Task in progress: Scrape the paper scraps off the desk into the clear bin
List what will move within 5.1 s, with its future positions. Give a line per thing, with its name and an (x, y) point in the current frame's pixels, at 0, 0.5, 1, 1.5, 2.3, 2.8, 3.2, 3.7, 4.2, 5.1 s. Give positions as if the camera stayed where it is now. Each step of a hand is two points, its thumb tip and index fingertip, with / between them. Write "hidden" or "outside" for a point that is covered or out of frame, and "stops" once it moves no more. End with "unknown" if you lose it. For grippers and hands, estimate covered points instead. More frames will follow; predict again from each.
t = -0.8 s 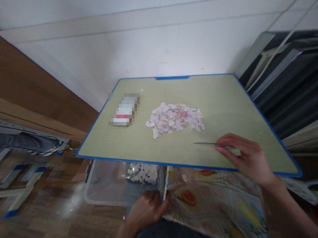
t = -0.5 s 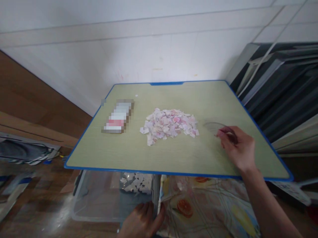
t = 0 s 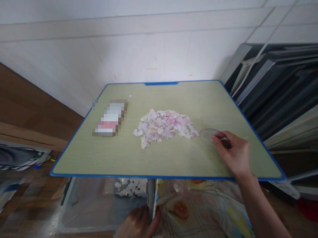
clear plastic protractor scraper: (213, 137) (201, 145) (190, 156) (199, 144) (198, 146) (199, 147) (201, 145) (196, 152) (200, 150) (202, 146)
small clump of white paper scraps: (190, 133) (184, 138) (181, 142) (181, 142) (179, 148) (179, 149) (177, 152) stops
right hand: (213, 138)/(214, 140) (200, 150)/(200, 154) (194, 156)/(193, 160) (200, 149)/(200, 152) (202, 148)/(203, 152) (203, 150)/(204, 153) (203, 149)/(204, 153) (203, 149)/(204, 154) (203, 153)/(205, 157) (205, 150)/(207, 154)

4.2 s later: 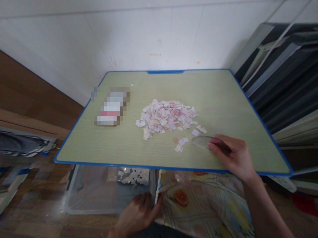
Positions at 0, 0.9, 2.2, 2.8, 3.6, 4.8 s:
clear plastic protractor scraper: (205, 142) (208, 139) (180, 158) (182, 152) (142, 160) (187, 138)
small clump of white paper scraps: (181, 144) (181, 144) (165, 156) (143, 157) (130, 163) hidden
left hand: (148, 206)/(161, 198) (148, 205)/(161, 197) (149, 205)/(161, 198) (155, 205)/(163, 197) stops
right hand: (208, 145)/(210, 150) (210, 143)/(212, 147) (181, 161)/(183, 164) (184, 155)/(185, 159) (146, 160)/(147, 163) (192, 140)/(188, 142)

